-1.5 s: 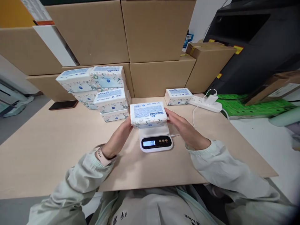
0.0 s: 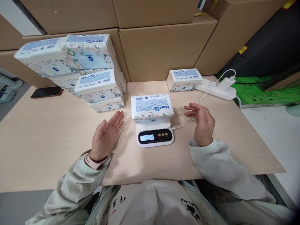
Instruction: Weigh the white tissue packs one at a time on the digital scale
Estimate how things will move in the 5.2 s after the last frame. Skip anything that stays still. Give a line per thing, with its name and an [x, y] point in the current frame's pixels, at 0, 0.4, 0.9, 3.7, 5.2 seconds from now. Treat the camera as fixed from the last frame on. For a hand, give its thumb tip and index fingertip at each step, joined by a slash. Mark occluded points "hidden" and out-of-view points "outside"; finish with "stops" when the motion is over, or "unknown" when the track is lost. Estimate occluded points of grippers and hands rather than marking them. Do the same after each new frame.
white tissue pack: [98, 86] [98, 86] [98, 86] [147, 99] [155, 107]
left hand: [106, 117]/[122, 111] [107, 117]/[123, 112] [108, 118]/[125, 113] [118, 109]/[126, 93] [111, 121]/[119, 112]
right hand: [201, 108]/[189, 105] [201, 108]/[189, 106] [194, 112]/[179, 110] [178, 92]/[156, 88] [199, 109]/[188, 106]

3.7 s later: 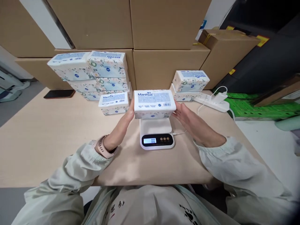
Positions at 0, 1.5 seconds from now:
white tissue pack: [154, 104] [159, 112]
left hand: [132, 109]/[138, 98] [121, 121]/[127, 115]
right hand: [182, 99]/[163, 95] [198, 116]/[188, 114]

